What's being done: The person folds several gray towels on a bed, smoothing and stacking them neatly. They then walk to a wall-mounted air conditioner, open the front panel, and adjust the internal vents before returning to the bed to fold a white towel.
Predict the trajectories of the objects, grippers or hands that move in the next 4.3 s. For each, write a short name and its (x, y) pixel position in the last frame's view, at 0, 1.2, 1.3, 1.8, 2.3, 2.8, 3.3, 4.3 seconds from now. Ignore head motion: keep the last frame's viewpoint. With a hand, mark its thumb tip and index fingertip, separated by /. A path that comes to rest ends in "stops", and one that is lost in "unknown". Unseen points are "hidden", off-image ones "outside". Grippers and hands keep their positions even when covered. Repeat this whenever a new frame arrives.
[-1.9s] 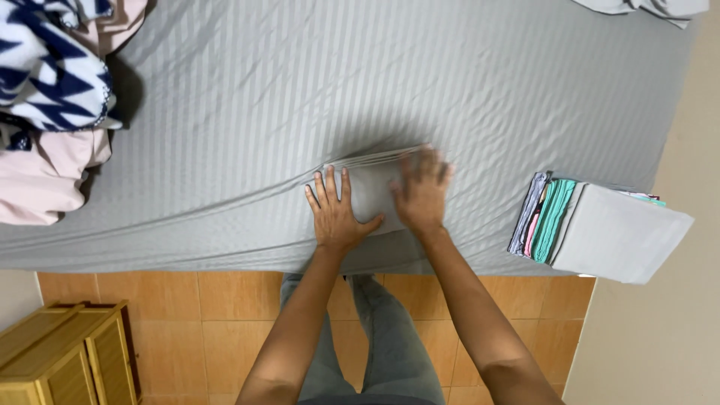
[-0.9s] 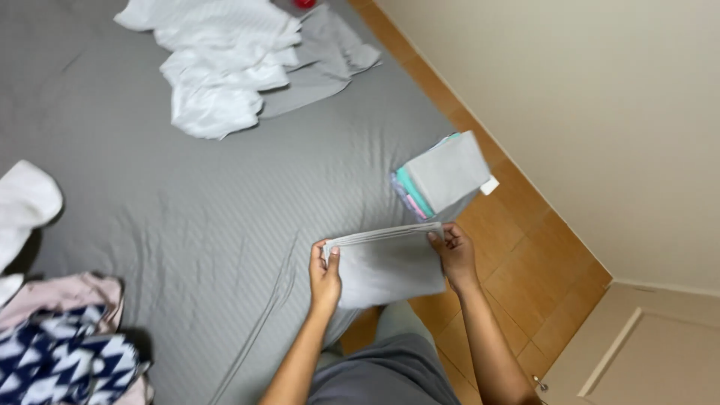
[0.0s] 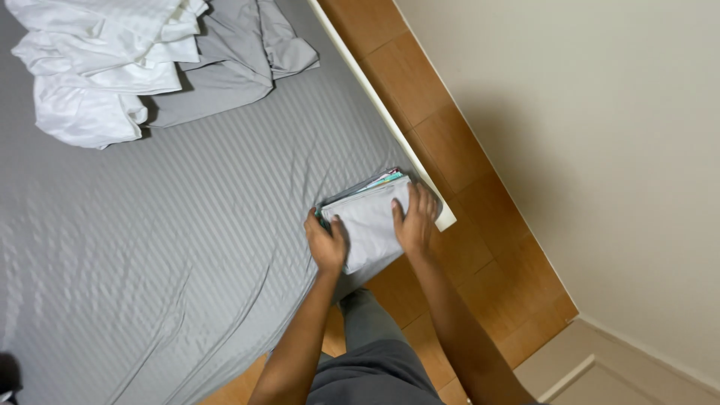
gray folded towel: (369, 223) (391, 227) stops
gray striped towel: (236, 62) (236, 62) (236, 62) (255, 29) (219, 214) outside outside outside
left hand: (334, 217)/(313, 207) (388, 246)/(357, 193) (377, 250)/(340, 199) (229, 319)/(174, 313) (250, 277)/(222, 249) outside outside outside
right hand: (393, 203)/(412, 185) (390, 199)/(399, 170) (372, 181)/(382, 157) (262, 71)/(274, 57) (297, 332)/(282, 302) outside outside outside

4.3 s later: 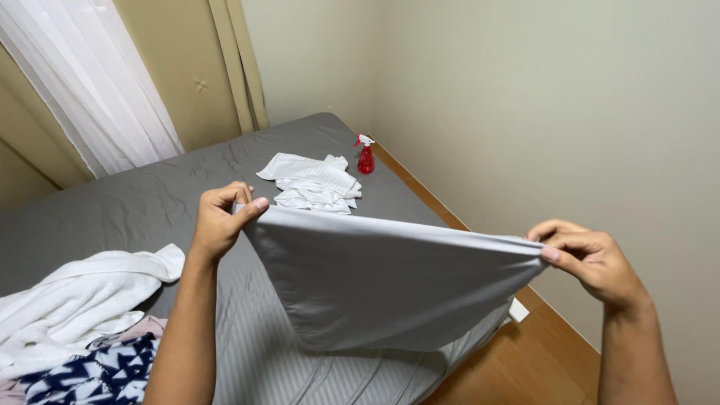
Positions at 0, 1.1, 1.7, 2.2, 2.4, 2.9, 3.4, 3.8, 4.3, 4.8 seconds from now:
gray striped towel: (382, 279) (339, 281) (326, 262) (330, 239) (337, 244) (332, 245) (331, 258) (337, 265) (354, 283) (327, 270)
left hand: (269, 207)/(243, 217) (234, 209)/(219, 220) (229, 202)/(214, 212) (227, 179)/(215, 191) (225, 176)/(221, 182) (210, 168)/(210, 167) (205, 172)/(205, 172) (212, 176)/(210, 180) (210, 189)/(208, 192) (237, 185)/(234, 186)
right hand: (542, 254)/(534, 260) (492, 241)/(494, 250) (468, 233)/(473, 230) (474, 204)/(471, 212) (466, 251)/(469, 247) (468, 216)/(469, 228) (465, 214)/(464, 210) (473, 237)/(468, 237) (478, 281)/(486, 285) (448, 211)/(459, 215)

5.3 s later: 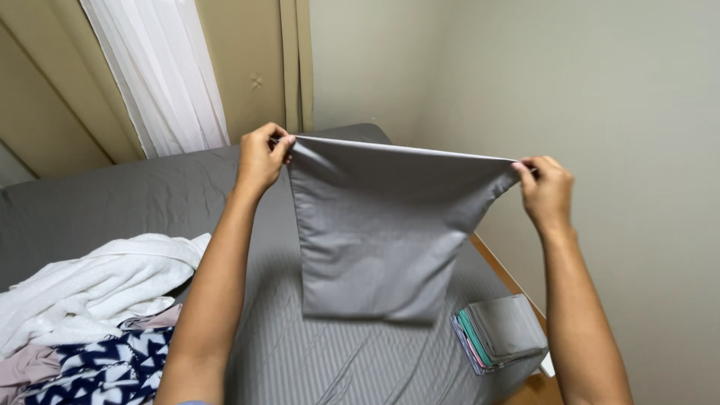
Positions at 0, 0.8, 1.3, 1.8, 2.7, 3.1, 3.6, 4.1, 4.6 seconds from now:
gray striped towel: (382, 227) (371, 321) (368, 375) (378, 371) (391, 309) (389, 305) (387, 304) (379, 323) (378, 325)
left hand: (295, 141)/(288, 143) (287, 404)/(285, 398) outside outside (325, 276)/(326, 280) (324, 271)/(326, 275) (330, 272)/(323, 275) (320, 369)/(314, 370) (315, 376)/(313, 383)
right hand: (517, 164)/(522, 161) outside outside outside (447, 282)/(449, 283) (439, 279)/(440, 280) (438, 280)/(444, 283) (455, 368)/(456, 361) (458, 377)/(458, 382)

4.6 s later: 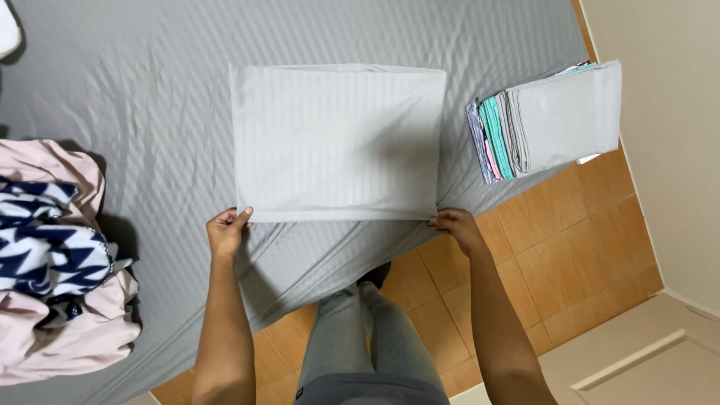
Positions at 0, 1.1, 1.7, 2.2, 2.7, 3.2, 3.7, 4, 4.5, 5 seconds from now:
gray striped towel: (338, 144) (352, 133) (341, 121) (341, 121) (350, 128) (336, 159) (349, 169) (317, 170) (294, 176) (291, 176)
left hand: (250, 208)/(248, 214) (237, 70)/(240, 76) (298, 89)/(270, 64) (317, 167)/(290, 143) (271, 193)/(251, 191) (268, 232)/(267, 247) (421, 239)/(424, 238) (337, 267)/(337, 262) (243, 242)/(258, 243) (241, 235)/(249, 242)
right hand: (434, 215)/(432, 217) (449, 70)/(453, 75) (349, 99)/(360, 67) (326, 172)/(329, 143) (431, 188)/(446, 181) (435, 203)/(440, 204) (446, 115)/(453, 113) (380, 94)/(389, 78) (247, 107)/(253, 100) (250, 102)/(252, 96)

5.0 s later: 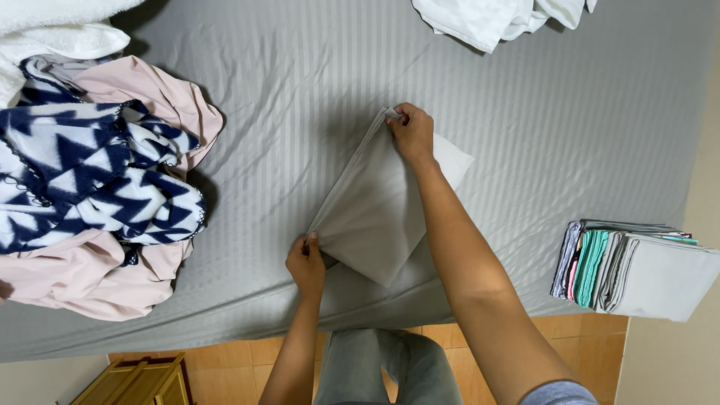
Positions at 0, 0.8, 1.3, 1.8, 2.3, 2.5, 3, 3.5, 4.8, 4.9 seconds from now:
gray striped towel: (382, 200) (397, 201) (412, 208) (428, 196) (422, 217) (437, 216) (437, 216) (430, 215) stops
left hand: (313, 233)/(315, 241) (345, 229)/(321, 219) (453, 155)/(463, 130) (411, 143)/(404, 133) (358, 208)/(351, 207) (399, 187)/(384, 159) (433, 177)/(426, 137) (447, 280)/(430, 276) (384, 217)/(372, 225) (379, 203)/(371, 207)
right hand: (387, 121)/(391, 116) (389, 267)/(391, 260) (383, 280)/(384, 275) (518, 261)/(515, 265) (431, 292)/(437, 285) (448, 249)/(475, 240) (511, 238)/(538, 227) (504, 228)/(512, 229) (466, 189)/(470, 193) (461, 179)/(462, 182)

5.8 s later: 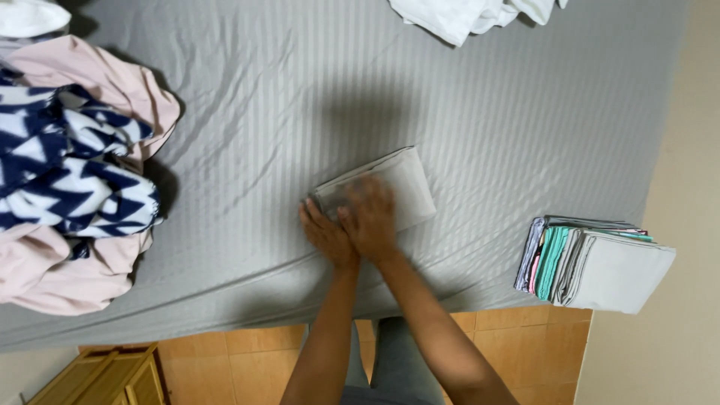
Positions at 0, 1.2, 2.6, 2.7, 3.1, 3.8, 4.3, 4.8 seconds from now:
gray striped towel: (382, 191) (479, 383) (629, 300) (642, 303) outside outside hidden hidden
left hand: (339, 208)/(308, 200) (439, 317)/(426, 308) (570, 274)/(550, 259) (564, 269)/(543, 252) (714, 267)/(717, 249) outside outside outside
right hand: (341, 210)/(349, 184) (502, 384)/(498, 366) (608, 286)/(608, 275) (615, 289)/(614, 277) (672, 302)/(668, 293) outside outside outside

